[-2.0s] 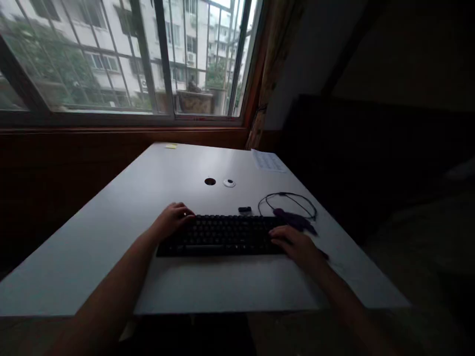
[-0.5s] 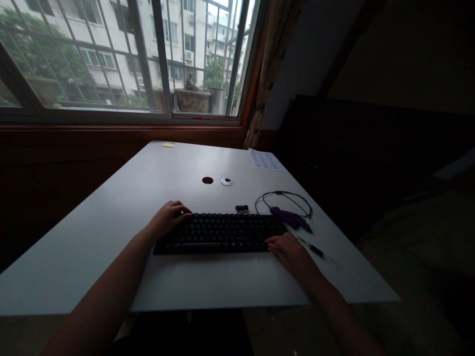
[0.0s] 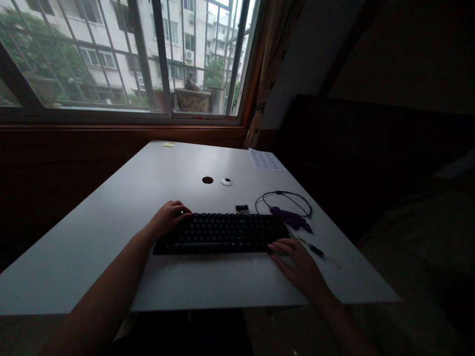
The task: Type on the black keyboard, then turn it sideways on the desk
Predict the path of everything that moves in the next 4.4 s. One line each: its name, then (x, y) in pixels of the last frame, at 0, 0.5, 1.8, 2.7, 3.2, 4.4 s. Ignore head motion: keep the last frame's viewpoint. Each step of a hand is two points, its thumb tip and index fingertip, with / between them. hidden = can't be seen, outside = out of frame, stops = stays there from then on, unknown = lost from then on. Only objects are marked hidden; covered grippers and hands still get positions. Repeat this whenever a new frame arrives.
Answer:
right hand: (276, 256)/(272, 245) (281, 256)/(274, 245) (284, 253)/(274, 248) (258, 217)/(255, 215) (242, 209)/(239, 207) (283, 248)/(278, 245)

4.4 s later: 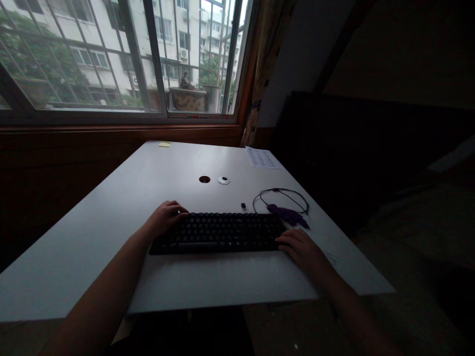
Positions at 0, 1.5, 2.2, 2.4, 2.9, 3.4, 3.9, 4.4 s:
right hand: (281, 245)/(276, 241) (281, 244)/(277, 241) (280, 250)/(276, 244) (286, 252)/(279, 241) (294, 254)/(283, 242) (293, 255)/(282, 246) stops

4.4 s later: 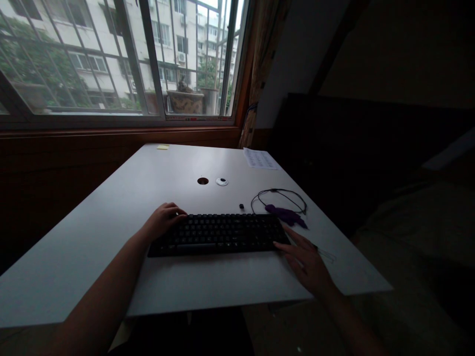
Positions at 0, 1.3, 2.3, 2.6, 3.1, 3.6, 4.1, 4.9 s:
black keyboard: (216, 234) (212, 230) (198, 222) stops
left hand: (186, 217)/(187, 217) (178, 212)/(179, 213) (165, 207)/(166, 207) (165, 208)/(166, 207) (165, 207)/(166, 207) (164, 208)/(166, 206) (163, 204)/(163, 205) (157, 200)/(159, 202)
right hand: (290, 257)/(279, 246) (253, 208)/(252, 206) (262, 232)/(256, 228) (263, 233)/(256, 226) (263, 237)/(257, 227) (260, 240)/(258, 231) (271, 235)/(264, 229) (271, 234)/(264, 232)

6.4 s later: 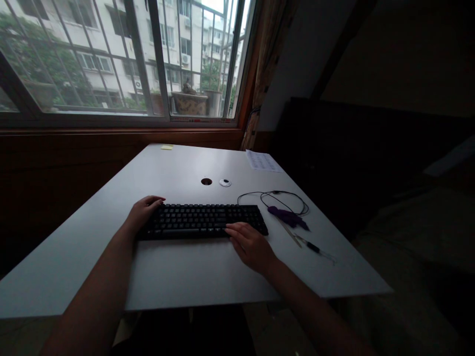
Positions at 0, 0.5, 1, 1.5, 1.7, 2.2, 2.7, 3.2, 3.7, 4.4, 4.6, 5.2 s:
left hand: (164, 201)/(165, 201) (163, 199)/(163, 199) (144, 195)/(144, 195) (146, 197)/(147, 196) stops
right hand: (233, 240)/(225, 232) (220, 240)/(216, 235) (204, 245)/(202, 233) (195, 244)/(189, 233) (191, 246)/(184, 237) (170, 246)/(163, 233) (170, 241)/(166, 230) (186, 234)/(186, 221) (221, 224)/(222, 209) (233, 224)/(226, 222) (232, 226)/(225, 224) (249, 225)/(243, 222)

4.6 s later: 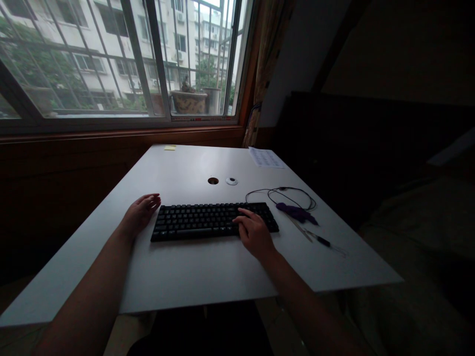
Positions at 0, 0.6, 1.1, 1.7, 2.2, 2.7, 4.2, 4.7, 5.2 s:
black keyboard: (215, 221) (215, 221) (215, 221) (215, 221) (215, 221) (215, 221) (213, 213) (216, 208) (218, 207)
right hand: (242, 224)/(234, 222) (258, 222)/(252, 220) (257, 227)/(248, 222) (273, 224)/(265, 220) (283, 222)/(276, 215) (274, 217)/(270, 213) (273, 214)/(273, 207) (279, 215)/(278, 204) (279, 216)/(280, 204)

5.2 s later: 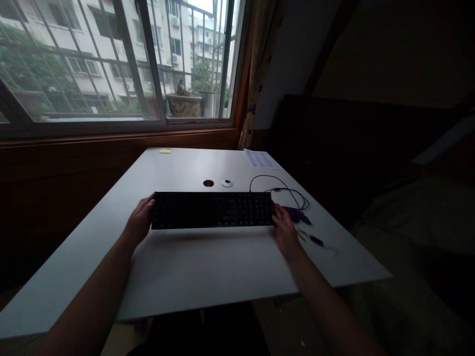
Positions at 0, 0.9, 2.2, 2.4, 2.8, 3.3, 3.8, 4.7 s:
black keyboard: (213, 210) (212, 214) (214, 214) (213, 214) (214, 214) (213, 214) (215, 218) (233, 221)
right hand: (274, 216)/(275, 205) (266, 217)/(269, 207) (230, 198)/(228, 198) (224, 206)/(220, 198) (222, 194)/(219, 191) (214, 210)/(212, 196) (211, 235)/(202, 204) (219, 226)/(226, 203)

